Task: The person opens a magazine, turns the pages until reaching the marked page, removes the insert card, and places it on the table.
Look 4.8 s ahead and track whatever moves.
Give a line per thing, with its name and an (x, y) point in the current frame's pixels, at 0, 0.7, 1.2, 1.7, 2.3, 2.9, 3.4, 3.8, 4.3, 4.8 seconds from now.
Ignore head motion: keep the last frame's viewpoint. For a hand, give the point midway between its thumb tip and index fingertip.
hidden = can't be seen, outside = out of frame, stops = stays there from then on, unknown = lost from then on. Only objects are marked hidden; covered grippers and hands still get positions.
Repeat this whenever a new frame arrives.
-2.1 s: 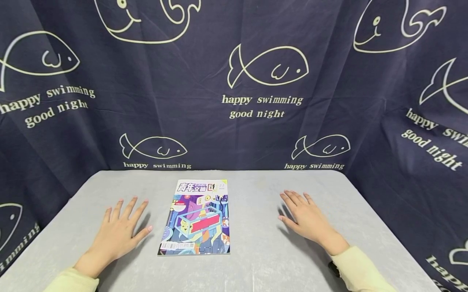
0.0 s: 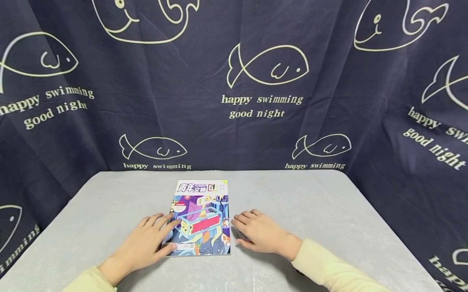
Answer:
left hand: (181, 233) (187, 241) (187, 245) stops
right hand: (237, 232) (230, 240) (229, 246) stops

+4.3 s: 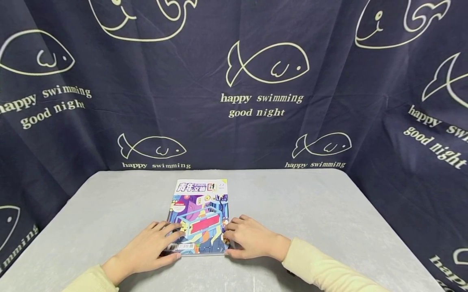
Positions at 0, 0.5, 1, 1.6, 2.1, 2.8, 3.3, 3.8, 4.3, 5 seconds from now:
right hand: (229, 247) (229, 248) (231, 249) (232, 250) (233, 251) (232, 252) (231, 253) (232, 251) (230, 243) (225, 229)

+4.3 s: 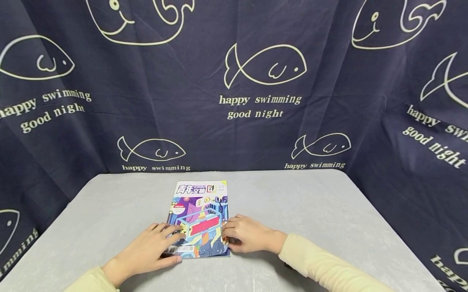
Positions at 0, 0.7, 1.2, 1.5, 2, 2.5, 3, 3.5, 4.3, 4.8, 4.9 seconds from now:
left hand: (187, 248) (188, 249) (187, 246) (185, 242) (182, 235) (177, 228) (175, 226) (174, 226) (174, 230) stops
right hand: (230, 244) (225, 230) (224, 227) (225, 223) (227, 218) (225, 228) (225, 238) (225, 243) (225, 249) stops

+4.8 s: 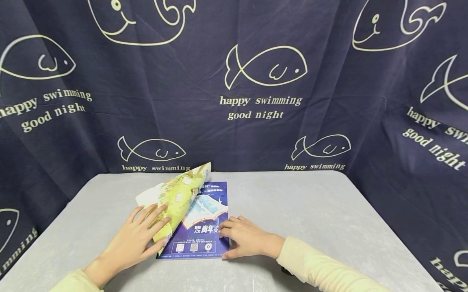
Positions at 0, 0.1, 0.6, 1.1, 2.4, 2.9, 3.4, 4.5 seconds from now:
colorful illustrated magazine: (191, 219) (190, 219) (189, 219) (188, 219) (185, 219) (180, 219) stops
left hand: (171, 230) (171, 230) (170, 228) (168, 229) (165, 230) (163, 234) (162, 237) (170, 244)
right hand: (225, 250) (225, 250) (226, 251) (228, 252) (229, 250) (229, 247) (227, 245) (225, 235)

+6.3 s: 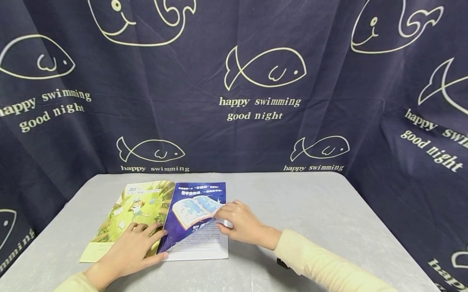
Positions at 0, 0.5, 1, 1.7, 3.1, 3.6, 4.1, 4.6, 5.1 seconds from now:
left hand: (171, 244) (170, 243) (169, 238) (165, 231) (169, 235) stops
right hand: (220, 224) (221, 218) (222, 226) (223, 240) (223, 252) (223, 252) (223, 253) (226, 255) (229, 254)

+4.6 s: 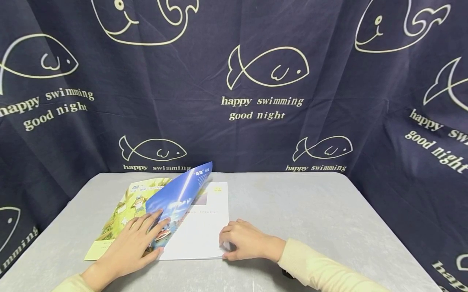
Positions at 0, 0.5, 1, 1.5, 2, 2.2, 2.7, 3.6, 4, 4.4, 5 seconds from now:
left hand: (170, 234) (170, 235) (170, 235) (171, 237) (170, 238) (169, 239) (166, 242) (170, 244) stops
right hand: (227, 254) (230, 254) (231, 247) (230, 246) (230, 243) (228, 242) (226, 238) (226, 235) (225, 234) (224, 231) (222, 225)

